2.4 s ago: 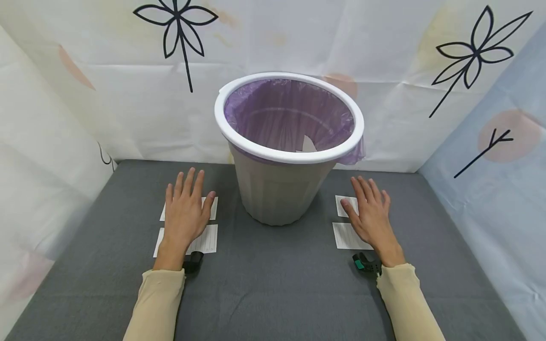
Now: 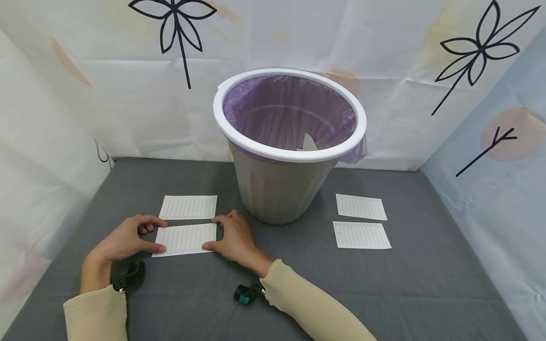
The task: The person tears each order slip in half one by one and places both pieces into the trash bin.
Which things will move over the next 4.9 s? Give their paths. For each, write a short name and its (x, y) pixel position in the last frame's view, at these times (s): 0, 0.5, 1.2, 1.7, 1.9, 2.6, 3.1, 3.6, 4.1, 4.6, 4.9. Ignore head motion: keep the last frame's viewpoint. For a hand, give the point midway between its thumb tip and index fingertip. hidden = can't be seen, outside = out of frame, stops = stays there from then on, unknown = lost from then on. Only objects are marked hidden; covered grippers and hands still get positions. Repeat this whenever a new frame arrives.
white lined paper order slip: (185, 240) (185, 240) (201, 230) (233, 226) (248, 221) (283, 215) (280, 221) (283, 225) (285, 223) stops
left hand: (163, 241) (163, 242) (181, 227) (212, 220) (225, 216) (263, 206) (276, 213) (281, 215) stops
right hand: (205, 235) (205, 236) (223, 224) (259, 226) (276, 221) (311, 215) (305, 218) (289, 213) stops

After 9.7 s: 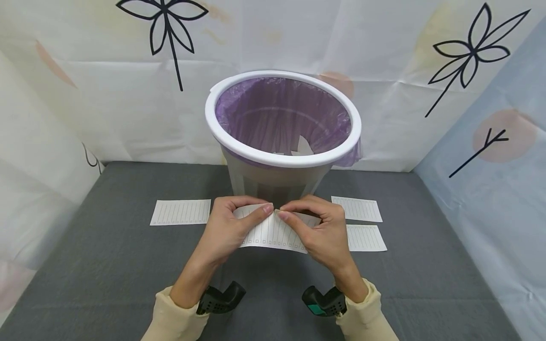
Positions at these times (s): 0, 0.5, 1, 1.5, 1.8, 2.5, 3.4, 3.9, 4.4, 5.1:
white lined paper order slip: (273, 230) (272, 227) (269, 224) (266, 224) (264, 224) (256, 221) (250, 220) (244, 221) (207, 174) (253, 46)
left hand: (271, 210) (270, 208) (269, 205) (266, 204) (266, 205) (260, 202) (253, 199) (250, 198) (217, 134) (265, 3)
right hand: (279, 214) (279, 213) (280, 214) (278, 216) (280, 214) (282, 215) (291, 217) (308, 213) (359, 156) (353, 11)

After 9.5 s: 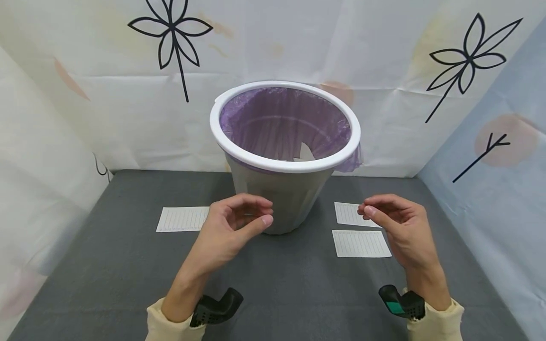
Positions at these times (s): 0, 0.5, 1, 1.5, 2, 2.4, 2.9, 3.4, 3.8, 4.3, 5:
white lined paper order slip: (361, 243) (361, 243) (361, 243) (361, 243) (360, 243) (360, 243) (358, 244) (356, 249) (354, 243) (338, 243) (301, 232)
left hand: (270, 215) (291, 225) (312, 231) (337, 236) (349, 239) (350, 242) (347, 245) (348, 239) (344, 236) (328, 234) (292, 223)
right hand: (366, 209) (370, 205) (368, 213) (370, 228) (365, 238) (362, 243) (362, 245) (361, 240) (358, 234) (345, 234) (314, 222)

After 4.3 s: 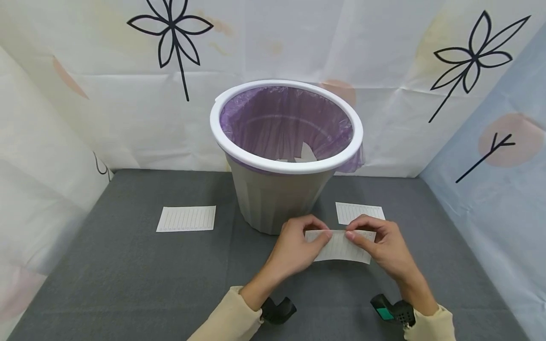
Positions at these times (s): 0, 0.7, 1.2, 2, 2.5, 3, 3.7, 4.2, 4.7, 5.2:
white lined paper order slip: (340, 245) (305, 236) (292, 236) (290, 236) (288, 238) (287, 237) stops
left hand: (330, 235) (293, 225) (286, 222) (286, 223) (286, 223) (283, 225) (282, 225) (282, 223) (281, 221) (281, 219)
right hand: (347, 235) (315, 223) (301, 221) (293, 223) (293, 223) (289, 225) (287, 227) (286, 226) stops

